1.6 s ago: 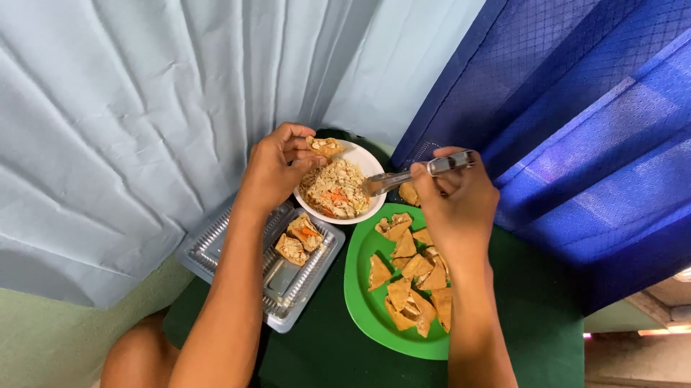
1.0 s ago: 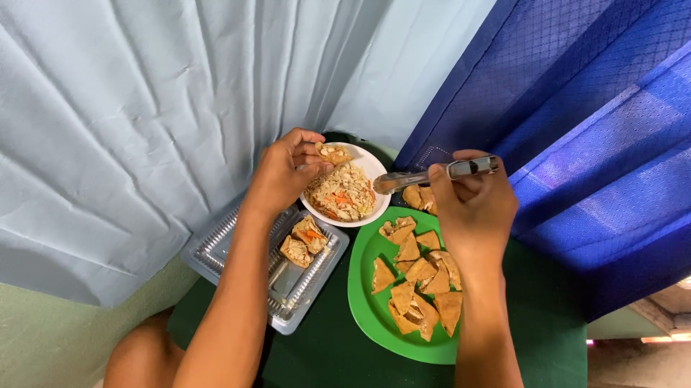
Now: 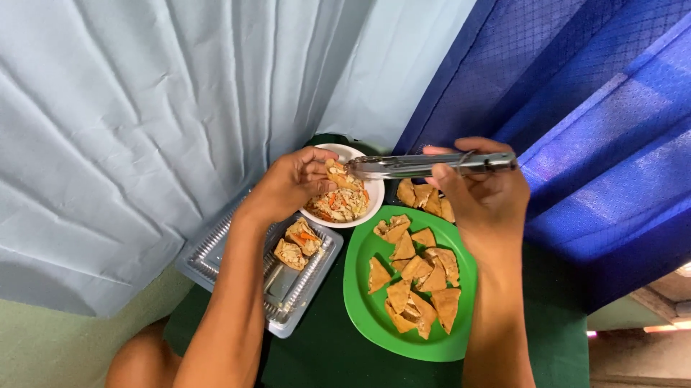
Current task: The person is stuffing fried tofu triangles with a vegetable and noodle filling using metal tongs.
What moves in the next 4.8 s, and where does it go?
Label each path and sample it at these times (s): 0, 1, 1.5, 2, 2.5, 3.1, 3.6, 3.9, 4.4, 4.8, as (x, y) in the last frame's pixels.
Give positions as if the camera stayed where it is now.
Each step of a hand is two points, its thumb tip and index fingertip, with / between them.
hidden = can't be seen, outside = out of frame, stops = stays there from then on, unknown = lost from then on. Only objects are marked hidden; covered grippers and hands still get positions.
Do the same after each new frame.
metal tongs: (430, 165) (417, 170) (435, 166) (401, 179) (440, 164) (442, 162) (430, 162) (443, 161) (446, 168) (431, 164)
fried tofu triangle pocket: (340, 174) (340, 178) (327, 161) (328, 160) (333, 167) (342, 170) stops
left hand: (330, 191)/(335, 158) (334, 192)/(339, 162) (316, 174)/(321, 145) (320, 174)/(322, 144) (323, 180)/(328, 149) (333, 184)/(336, 151) stops
right hand: (440, 167)/(461, 148) (421, 171)/(439, 153) (440, 164)/(461, 151) (393, 176)/(411, 163) (445, 160)/(465, 146) (451, 156)/(475, 146) (440, 158)/(463, 145) (459, 156)/(481, 145) (457, 162)/(479, 148) (451, 157)/(471, 145)

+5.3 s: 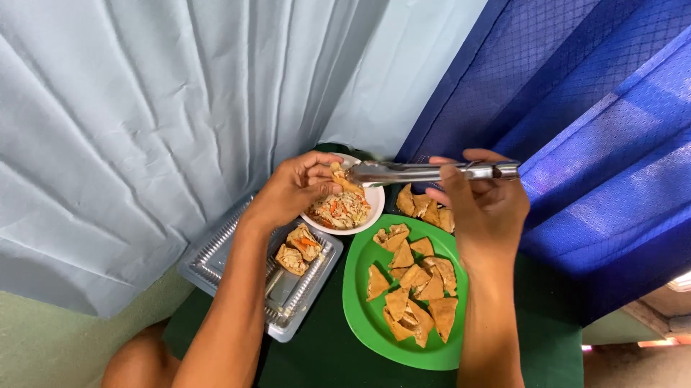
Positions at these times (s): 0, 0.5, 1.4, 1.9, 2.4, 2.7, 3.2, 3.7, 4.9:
metal tongs: (432, 171) (404, 184) (424, 169) (427, 171) (425, 175) (429, 171) (410, 180) (399, 181) (386, 189)
fried tofu triangle pocket: (344, 179) (320, 156) (340, 170) (339, 172) (342, 180) (341, 179) (350, 152) (334, 149) (327, 156)
left hand: (335, 191)/(340, 159) (313, 171)/(309, 141) (335, 186)/(331, 155) (333, 188)/(332, 155) (335, 192)/(339, 160) (334, 194)/(336, 161) (341, 166)/(343, 133) (328, 162)/(326, 133) (325, 169)/(319, 144)
right hand: (449, 165)/(470, 156) (408, 179)/(427, 170) (449, 165)/(466, 162) (449, 165)/(467, 157) (442, 167)/(458, 162) (454, 163)/(470, 157) (419, 174)/(440, 164) (397, 178)/(415, 166) (392, 181)/(408, 175)

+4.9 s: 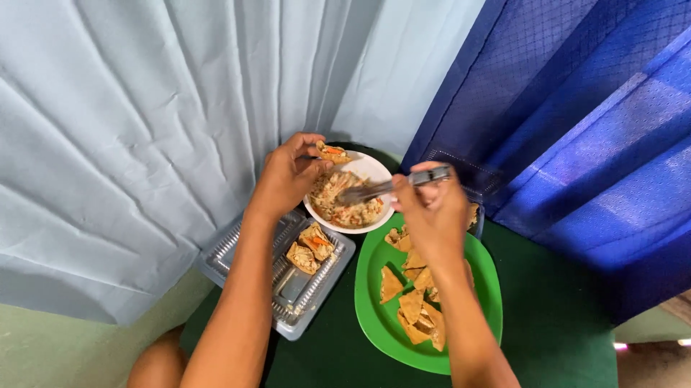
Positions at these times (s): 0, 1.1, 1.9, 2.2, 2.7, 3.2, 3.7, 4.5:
metal tongs: (393, 185) (443, 179) (426, 179) (444, 169) (411, 171) (418, 168) (412, 176) (415, 175)
fried tofu triangle pocket: (333, 153) (333, 159) (334, 160) (339, 165) (334, 167) (340, 169) (339, 177) (340, 179)
left hand: (330, 167)/(324, 141) (326, 172)/(323, 142) (328, 173)/(322, 146) (327, 182)/(324, 153) (329, 182)/(324, 154) (329, 184)/(333, 153) (326, 190)/(341, 168) (330, 192)/(345, 170)
right hand: (399, 177)/(415, 170) (461, 172)/(476, 165) (442, 171)/(456, 168) (470, 162)/(480, 166) (439, 168)/(451, 171) (447, 164)/(461, 161) (440, 173)/(448, 168) (441, 172)/(451, 166)

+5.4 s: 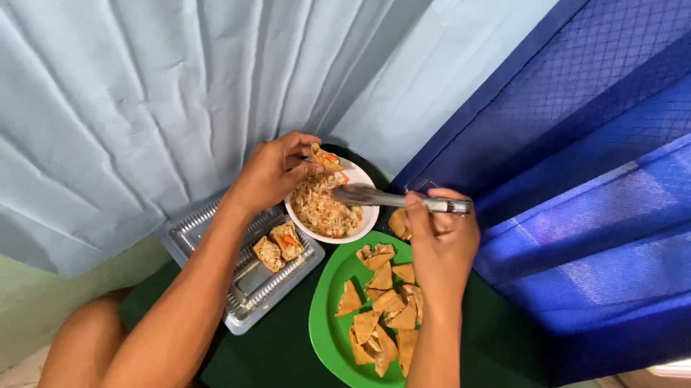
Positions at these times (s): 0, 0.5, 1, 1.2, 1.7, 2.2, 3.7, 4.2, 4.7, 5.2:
metal tongs: (402, 200) (382, 200) (362, 200) (400, 199) (369, 205) (379, 194) (384, 203) (451, 200) (438, 198) (433, 201)
fried tofu triangle pocket: (325, 160) (327, 156) (326, 154) (326, 153) (325, 156) (322, 151) (325, 151) (340, 176) (346, 182) (343, 182)
left hand: (316, 172)/(319, 139) (315, 169)/(320, 139) (319, 167)/(318, 139) (319, 168)/(318, 139) (321, 168)/(319, 139) (318, 164)/(314, 136) (318, 163)/(317, 135) (323, 186)/(341, 156) (332, 193)/(346, 163) (332, 194)/(345, 163)
right hand: (408, 199)/(427, 195) (381, 198)/(398, 192) (357, 201)/(372, 191) (403, 201)/(429, 191) (383, 196)/(392, 197) (386, 194)/(403, 185) (389, 203)/(405, 194) (476, 203)/(495, 195) (464, 204)/(484, 198) (453, 204)/(473, 197)

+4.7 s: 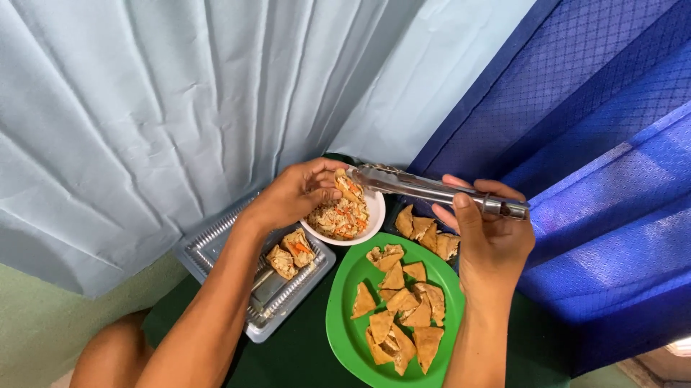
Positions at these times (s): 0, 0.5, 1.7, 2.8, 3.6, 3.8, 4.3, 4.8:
metal tongs: (436, 192) (432, 194) (425, 195) (432, 193) (430, 194) (449, 186) (440, 189) (427, 195)
fried tofu triangle pocket: (348, 185) (345, 186) (345, 190) (328, 158) (329, 163) (345, 176) (345, 179) (346, 186)
left hand: (335, 198)/(347, 168) (336, 198)/(346, 168) (337, 201)/(348, 171) (322, 172)/(323, 142) (321, 175)/(324, 146) (331, 187)/(337, 157) (334, 196)/(339, 164) (334, 200)/(344, 171)
right hand: (461, 194)/(480, 188) (451, 196)/(469, 188) (442, 195)/(460, 188) (452, 189)/(468, 185) (449, 188)/(463, 185) (482, 187)/(494, 184) (468, 188)/(485, 185) (453, 193)/(465, 190)

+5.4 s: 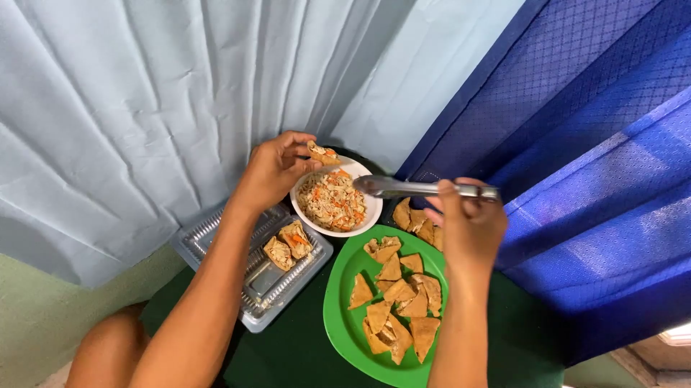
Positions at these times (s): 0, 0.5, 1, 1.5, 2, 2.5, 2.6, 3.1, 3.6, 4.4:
metal tongs: (425, 189) (404, 189) (374, 196) (401, 189) (413, 190) (404, 189) (412, 191) (406, 194) (401, 195) (384, 193)
right hand: (444, 183)/(458, 183) (414, 188)/(432, 182) (383, 188)/(394, 183) (403, 188)/(420, 183) (421, 188)/(436, 181) (417, 188)/(433, 180) (416, 188)/(432, 180) (416, 189)/(430, 179) (417, 191)/(433, 177) (394, 190)/(410, 177)

